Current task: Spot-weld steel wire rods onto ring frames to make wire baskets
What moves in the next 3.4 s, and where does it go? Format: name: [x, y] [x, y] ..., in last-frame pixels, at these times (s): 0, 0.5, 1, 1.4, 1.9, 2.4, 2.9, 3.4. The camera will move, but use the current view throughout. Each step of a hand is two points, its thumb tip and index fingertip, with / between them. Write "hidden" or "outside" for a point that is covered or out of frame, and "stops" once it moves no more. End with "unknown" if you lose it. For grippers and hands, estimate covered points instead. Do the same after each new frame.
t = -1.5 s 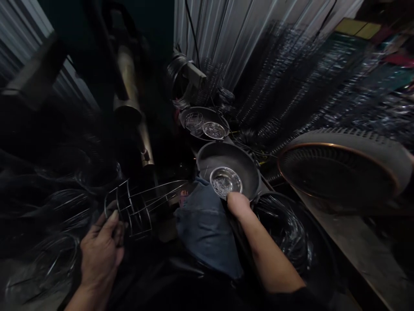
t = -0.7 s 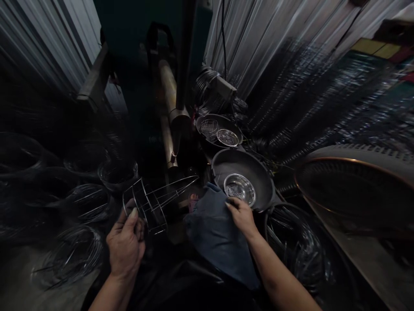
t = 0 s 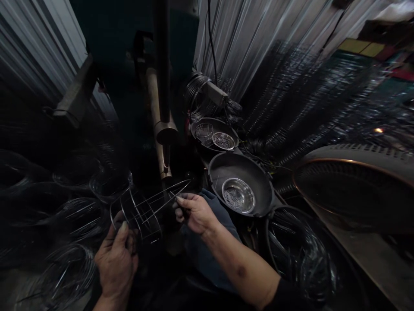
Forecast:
round steel wire basket frame: [142, 213] [160, 218] [169, 218] [158, 204] [150, 194] [146, 194] [147, 196] [141, 193]
short steel wire piece: [174, 195] [171, 203] [178, 205] [174, 191] [169, 175] [168, 171] [168, 171] hidden
left hand: [130, 220]/[122, 213] [144, 229]/[129, 213] [168, 217]/[168, 205] [163, 203]/[162, 190] [159, 187]/[158, 179] [157, 180]/[157, 178] [159, 180]/[157, 178] [156, 173]/[153, 172]
right hand: [176, 197]/[177, 199] [173, 205]/[175, 207] [179, 206]/[181, 208] [174, 192]/[176, 195] [168, 177]/[172, 179] [167, 171]/[171, 174] [169, 171]/[171, 173] [153, 199]/[151, 196]

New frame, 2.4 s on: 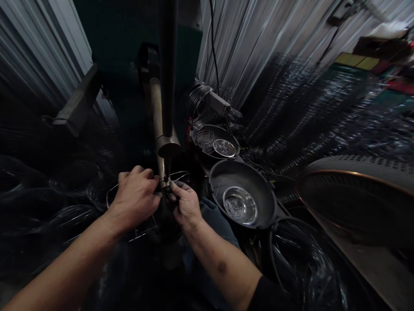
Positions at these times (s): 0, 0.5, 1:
left hand: [158, 191]/[158, 188] [159, 191]/[158, 189] [157, 183]/[154, 182]
right hand: [168, 182]/[172, 185] [170, 182]/[172, 184] [152, 212]/[151, 208]

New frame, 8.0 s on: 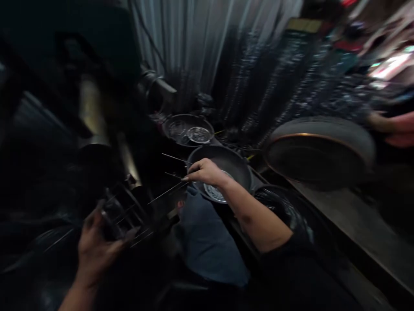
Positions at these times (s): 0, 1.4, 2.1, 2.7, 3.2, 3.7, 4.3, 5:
round steel wire basket frame: [129, 210] [126, 203] [128, 198] [126, 194] [124, 192] [129, 195] [123, 196] [124, 192]
left hand: [132, 229]/[103, 202] [126, 215]/[100, 190] [127, 211]/[102, 185] [127, 207]/[103, 182] [127, 206]/[106, 182] unknown
right hand: [182, 178]/[187, 177] [162, 169]/[170, 169] [161, 166]/[168, 166] [160, 164]/[168, 164] [161, 163]/[167, 162] [165, 160]/[167, 156] [154, 177]/[158, 176] [150, 172]/[154, 171]

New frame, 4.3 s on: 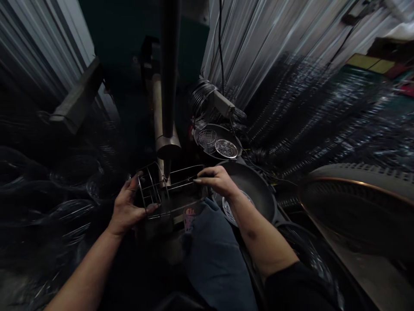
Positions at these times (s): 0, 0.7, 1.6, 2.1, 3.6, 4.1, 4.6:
round steel wire basket frame: [160, 190] [160, 186] [161, 185] [161, 184] [146, 258] [152, 236] [157, 216]
left hand: [157, 202]/[141, 172] [156, 199]/[141, 169] [159, 195]/[144, 167] [159, 194]/[144, 167] [130, 277]/[131, 248] unknown
right hand: [195, 181]/[196, 180] [190, 175]/[192, 174] [189, 171]/[192, 171] [189, 171]/[192, 170] [147, 255]/[152, 242] [193, 206]/[192, 204] [171, 191]/[175, 192]

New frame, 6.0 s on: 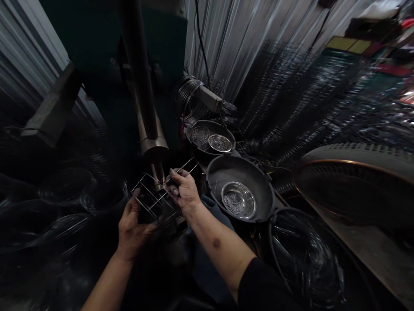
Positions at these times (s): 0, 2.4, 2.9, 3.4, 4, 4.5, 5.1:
round steel wire basket frame: [155, 197] [153, 191] [153, 188] [148, 194] [159, 281] [162, 286] [168, 300]
left hand: [161, 215]/[140, 190] [162, 203]/[143, 188] [163, 202]/[141, 186] [163, 208]/[134, 188] [146, 261]/[144, 238] [161, 267]/[157, 247] [164, 268]/[164, 246]
right hand: [169, 168]/[174, 173] [165, 164]/[172, 167] [165, 163]/[172, 166] [162, 166]/[171, 167] [154, 302]/[157, 285] [158, 280]/[162, 267] [187, 261]/[182, 241]

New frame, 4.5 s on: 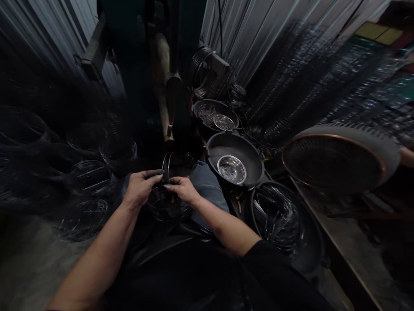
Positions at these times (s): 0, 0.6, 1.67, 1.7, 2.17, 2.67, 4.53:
round steel wire basket frame: [164, 192] [169, 190] [173, 193] [173, 193] [177, 184] [178, 183] [175, 177]
left hand: [166, 175]/[163, 172] [169, 170]/[169, 164] [160, 140]/[163, 144] [160, 139]/[163, 142] [159, 132]/[161, 136] [160, 131]/[163, 134] [157, 131]/[156, 129]
right hand: [163, 186]/[165, 186] [184, 171]/[182, 160] [179, 138]/[177, 140] [178, 137]/[177, 140] [175, 130]/[174, 132] [179, 129]/[174, 130] [185, 129]/[188, 128]

